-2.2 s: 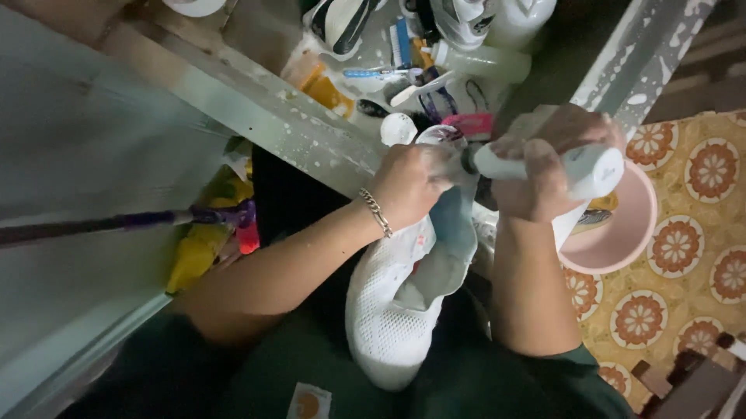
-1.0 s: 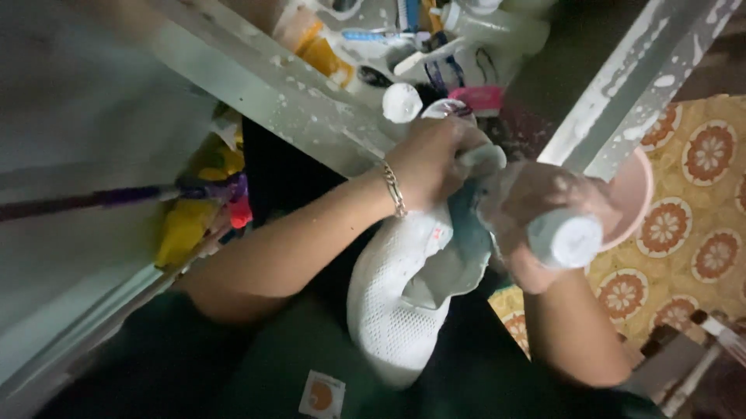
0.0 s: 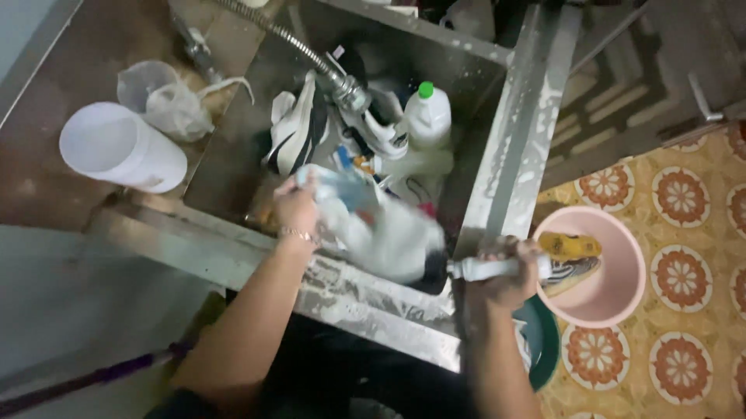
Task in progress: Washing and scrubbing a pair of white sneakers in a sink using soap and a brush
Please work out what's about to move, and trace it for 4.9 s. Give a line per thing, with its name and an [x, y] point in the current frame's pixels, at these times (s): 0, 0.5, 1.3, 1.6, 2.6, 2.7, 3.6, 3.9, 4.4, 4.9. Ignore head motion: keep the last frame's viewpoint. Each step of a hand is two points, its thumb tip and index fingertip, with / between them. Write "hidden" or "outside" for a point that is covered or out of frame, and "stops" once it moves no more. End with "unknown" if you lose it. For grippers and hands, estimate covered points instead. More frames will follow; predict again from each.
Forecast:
white mesh sneaker with pale blue lining: [373, 230] [353, 96] [366, 91] [366, 91] [366, 91] [366, 91] hidden hidden hidden hidden
white mesh sneaker with bright blue insole: [297, 126] [297, 126] [293, 133] [294, 133] [386, 280] [383, 276] [391, 302] [397, 305] [394, 305] [391, 303]
white electric scrub brush: [495, 269] [461, 223] [465, 206] [467, 204] [448, 272] [437, 270] [444, 295] [401, 350] [432, 332] [423, 334]
left hand: [318, 176]/[310, 176] [313, 136]/[291, 122] [297, 162]/[266, 139] [311, 163]/[270, 148] [372, 321]/[378, 268] [384, 331]/[379, 271] [385, 340]/[396, 289] [379, 353]/[393, 303] [375, 347]/[387, 297] [373, 345]/[386, 293]
right hand: [523, 243]/[515, 264] [448, 192]/[459, 202] [453, 175]/[461, 184] [456, 172]/[464, 182] [485, 250]/[465, 263] [456, 247]/[462, 254] [485, 281]/[477, 274] [413, 348]/[414, 335] [447, 323]/[457, 312] [438, 320]/[447, 314]

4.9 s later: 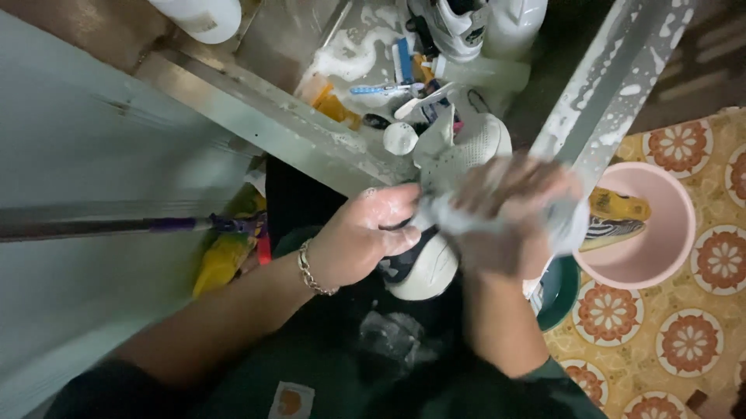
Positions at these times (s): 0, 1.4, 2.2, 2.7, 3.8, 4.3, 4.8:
white mesh sneaker with bright blue insole: [446, 200] [443, 199] [451, 199] [444, 205] [388, 187] [388, 174] [415, 261]
white electric scrub brush: [495, 221] [491, 245] [502, 230] [514, 203] [483, 167] [482, 209] [521, 176]
left hand: [429, 229]/[447, 185] [423, 230]/[449, 185] [427, 230]/[456, 188] [415, 238]/[436, 186] [358, 243]/[363, 217] [339, 136]/[321, 105] [426, 121]/[464, 156]
right hand: [518, 207]/[528, 204] [478, 243]/[507, 240] [519, 215]/[529, 220] [525, 194]/[545, 187] [451, 154]/[493, 121] [441, 188]/[459, 175] [569, 148]/[545, 157]

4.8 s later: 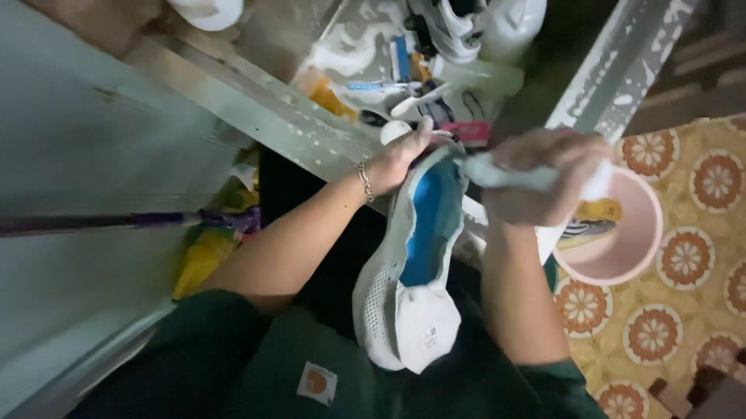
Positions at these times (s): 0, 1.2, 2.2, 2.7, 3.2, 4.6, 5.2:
white mesh sneaker with bright blue insole: [414, 258] [416, 266] [405, 274] [404, 270] [403, 271] [431, 280] [422, 284]
white electric scrub brush: [530, 177] [484, 146] [456, 194] [461, 199] [445, 211] [528, 212] [506, 211]
left hand: [429, 119]/[464, 154] [442, 162]/[454, 145] [430, 186]/[451, 155] [449, 138]/[442, 170] [449, 133]/[451, 164] [481, 166]/[453, 192] [466, 157]/[437, 186]
right hand: [579, 152]/[555, 160] [503, 143]/[518, 126] [430, 181]/[463, 171] [432, 184]/[451, 176] [417, 186]/[448, 174] [498, 188]/[523, 202] [528, 188]/[554, 192]

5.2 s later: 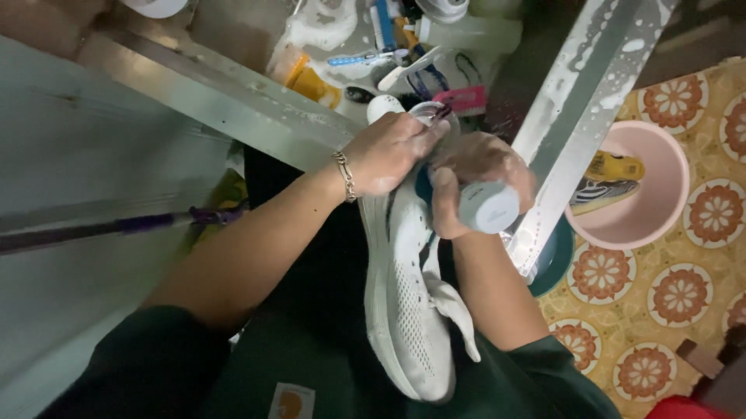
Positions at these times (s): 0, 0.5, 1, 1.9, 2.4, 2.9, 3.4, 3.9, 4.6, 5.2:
white mesh sneaker with bright blue insole: [408, 274] [409, 275] [408, 276] [406, 262] [402, 271] [391, 268] [327, 160] [305, 143] [376, 197] [400, 230]
white electric scrub brush: [472, 198] [528, 189] [473, 205] [460, 191] [544, 169] [439, 183] [450, 31] outside stops
hand brush with white head and grey handle: [408, 69] [408, 69] [408, 69] [408, 69] [408, 69] [408, 69] [408, 69] [422, 80] [452, 82] [525, 85]
left hand: [445, 132]/[420, 166] [451, 127]/[401, 158] [452, 128]/[417, 172] [443, 146]/[415, 180] [421, 127]/[384, 164] [408, 117]/[404, 158] [296, 52]/[302, 50] outside/[318, 47] [388, 71]/[417, 83] [433, 135]/[439, 111]
right hand: [516, 161]/[545, 164] [541, 163]/[555, 176] [445, 168]/[470, 176] [424, 204]/[471, 165] [561, 153]/[564, 162] [456, 134]/[478, 116] outside/[467, 6] [447, 83]/[450, 76] [434, 147]/[434, 133] [630, 33]/[600, 37]

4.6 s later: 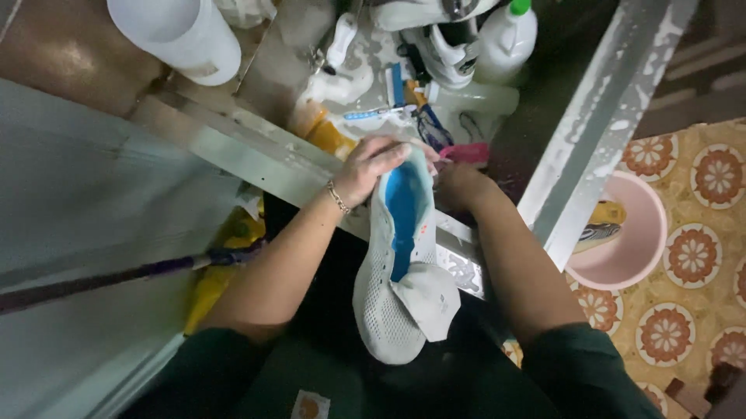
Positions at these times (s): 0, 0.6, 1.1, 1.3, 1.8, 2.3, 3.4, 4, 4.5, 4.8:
white mesh sneaker with bright blue insole: [401, 256] [417, 282] [412, 280] [411, 282] [414, 281] [418, 284] [426, 295] stops
hand brush with white head and grey handle: [460, 145] [534, 169] [469, 171] [482, 162] [480, 153] [486, 148] [541, 140] [506, 158] [498, 160] [476, 183]
left hand: [417, 149]/[439, 157] [448, 198]/[453, 176] [433, 197]/[437, 178] [427, 193]/[435, 182] [423, 194]/[435, 187] [435, 205]/[453, 174] [437, 230]/[449, 202] [433, 211]/[434, 202] [431, 210]/[438, 204] [443, 208]/[427, 213]
right hand: [439, 197]/[439, 184] [621, 136]/[596, 135] [523, 120]/[507, 142] [547, 105]/[519, 140] [531, 89]/[510, 126] [532, 81]/[516, 97] [616, 97]/[604, 121] [555, 102]/[543, 129] [527, 100]/[523, 123] [498, 117]/[500, 134]

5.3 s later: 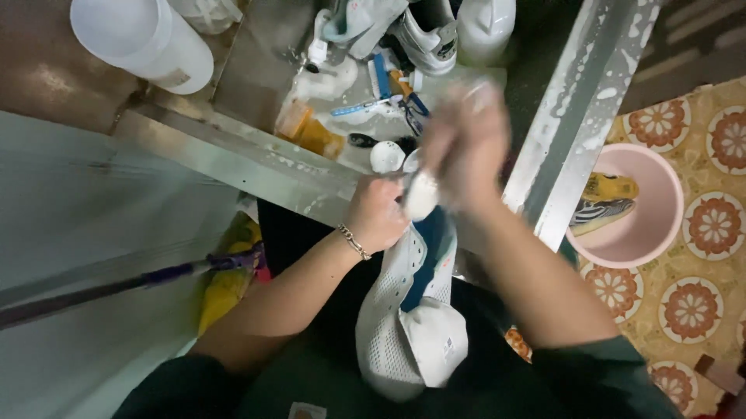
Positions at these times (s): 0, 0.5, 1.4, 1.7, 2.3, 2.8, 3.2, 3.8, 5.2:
white mesh sneaker with bright blue insole: [410, 289] [411, 289] [416, 288] [417, 287] [356, 151] [344, 149] [364, 132] [416, 139] [439, 147]
hand brush with white head and grey handle: [443, 161] [460, 164] [505, 170] [512, 164] [467, 164] [440, 163] [450, 200] [443, 201] [423, 207]
left hand: [420, 203]/[405, 208] [421, 196]/[417, 204] [428, 191]/[426, 186] [431, 192]/[423, 190] [291, 165]/[279, 127] [314, 211]/[303, 189] [368, 183]/[347, 127] [384, 204]/[396, 144] [388, 181]/[412, 145]
right hand: [459, 92]/[451, 114] [481, 95]/[483, 108] [516, 123]/[531, 130] [538, 124]/[547, 137] [433, 179]/[446, 160] [437, 171]/[434, 166] [444, 211]/[439, 188] [433, 197]/[440, 186] [398, 212]/[402, 203]

